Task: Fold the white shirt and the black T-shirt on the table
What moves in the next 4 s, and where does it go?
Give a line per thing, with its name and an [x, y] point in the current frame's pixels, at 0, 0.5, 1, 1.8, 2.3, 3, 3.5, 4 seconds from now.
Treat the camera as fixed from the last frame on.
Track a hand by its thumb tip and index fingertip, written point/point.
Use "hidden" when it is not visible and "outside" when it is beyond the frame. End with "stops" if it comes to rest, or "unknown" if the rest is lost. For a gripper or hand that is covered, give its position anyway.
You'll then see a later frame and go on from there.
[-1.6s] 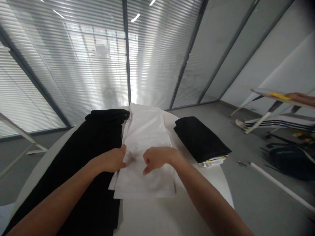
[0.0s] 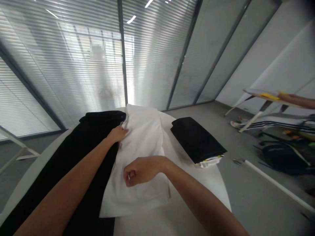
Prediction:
left hand: [128, 130]/[124, 132] [125, 126]/[123, 127] [126, 133]/[121, 134] [123, 130]/[122, 132] [125, 133]/[120, 128] [123, 140]/[124, 136] [123, 141]/[124, 136] [120, 140]/[122, 135]
right hand: [128, 188]/[129, 186] [131, 191]/[130, 185] [158, 139]/[160, 142] [156, 143]/[151, 135] [160, 148]/[153, 138] [161, 156]/[148, 138] [171, 154]/[150, 146] [152, 159]/[152, 158]

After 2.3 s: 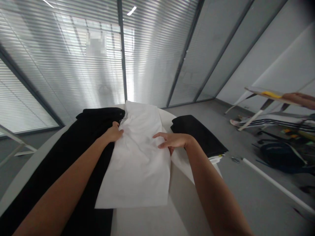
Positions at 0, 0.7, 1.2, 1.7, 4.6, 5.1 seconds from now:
white shirt: [139, 149] [139, 150] [139, 150] [139, 150] [142, 159] [143, 161]
left hand: [124, 131]/[118, 125] [122, 138]/[123, 134] [122, 139]/[122, 134] [119, 138]/[121, 133] [121, 149]/[115, 152] [122, 149]/[114, 152]
right hand: [160, 147]/[153, 137] [160, 156]/[148, 137] [172, 154]/[149, 145] [152, 158]/[151, 157] [169, 147]/[167, 148] [165, 144]/[168, 146]

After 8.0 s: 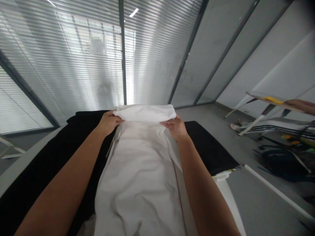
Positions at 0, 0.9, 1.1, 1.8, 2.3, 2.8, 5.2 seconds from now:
white shirt: [141, 167] [140, 174] stops
left hand: [125, 119]/[124, 114] [120, 126]/[118, 128] [121, 123]/[124, 121] [123, 121]/[125, 120] [124, 122]/[124, 118] [132, 126]/[133, 120] [124, 122]/[123, 116]
right hand: [167, 121]/[167, 115] [171, 123]/[168, 123] [163, 127]/[163, 126] [161, 127]/[161, 121] [166, 128]/[163, 123] [150, 124]/[150, 118] [160, 128]/[163, 123]

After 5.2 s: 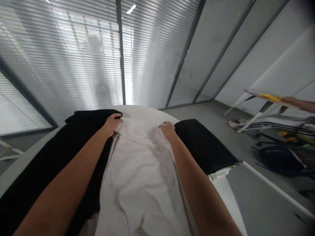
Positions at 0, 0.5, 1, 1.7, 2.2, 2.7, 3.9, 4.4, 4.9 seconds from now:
white shirt: [140, 172] [140, 172] [140, 168] [139, 169] [138, 178] stops
left hand: [124, 122]/[122, 115] [126, 123]/[125, 120] [121, 118]/[120, 114] [116, 118]/[114, 113] [113, 126]/[112, 124] [125, 126]/[122, 130] [122, 126]/[122, 130] [122, 127]/[122, 130] [122, 126]/[120, 124]

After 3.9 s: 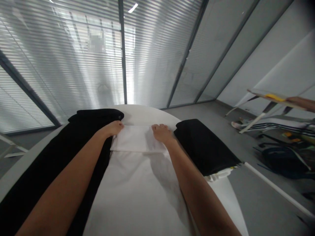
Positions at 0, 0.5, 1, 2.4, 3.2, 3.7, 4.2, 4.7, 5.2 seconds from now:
white shirt: [139, 176] [140, 175] [140, 175] [140, 181] [139, 181] [141, 182] [141, 185] [140, 182] [142, 157]
left hand: [124, 126]/[123, 129] [124, 126]/[124, 129] [124, 125]/[122, 123] [122, 142]/[120, 132] [118, 137]/[118, 130] [118, 132]/[119, 130] [121, 137]/[120, 138] [121, 137]/[118, 125] [117, 132]/[114, 118]
right hand: [154, 127]/[154, 127] [157, 127]/[156, 124] [161, 127]/[158, 124] [159, 142]/[162, 134] [164, 142]/[163, 130] [165, 136]/[167, 130] [162, 140]/[159, 135] [164, 137]/[164, 132] [172, 135]/[170, 124]

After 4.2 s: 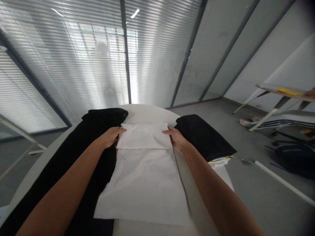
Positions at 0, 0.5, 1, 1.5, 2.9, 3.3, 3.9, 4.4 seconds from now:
white shirt: [145, 170] [144, 168] [145, 146] [144, 150] [145, 160] stops
left hand: [127, 130]/[126, 131] [127, 129]/[124, 121] [124, 125]/[121, 114] [124, 131]/[124, 122] [112, 146]/[120, 149] [126, 132]/[126, 136] [143, 148]/[139, 138] [133, 153]/[129, 141]
right hand: [163, 133]/[161, 129] [164, 130]/[164, 126] [170, 127]/[169, 118] [172, 130]/[172, 128] [169, 144]/[166, 148] [166, 140]/[163, 142] [153, 148]/[155, 138] [159, 151]/[165, 140]

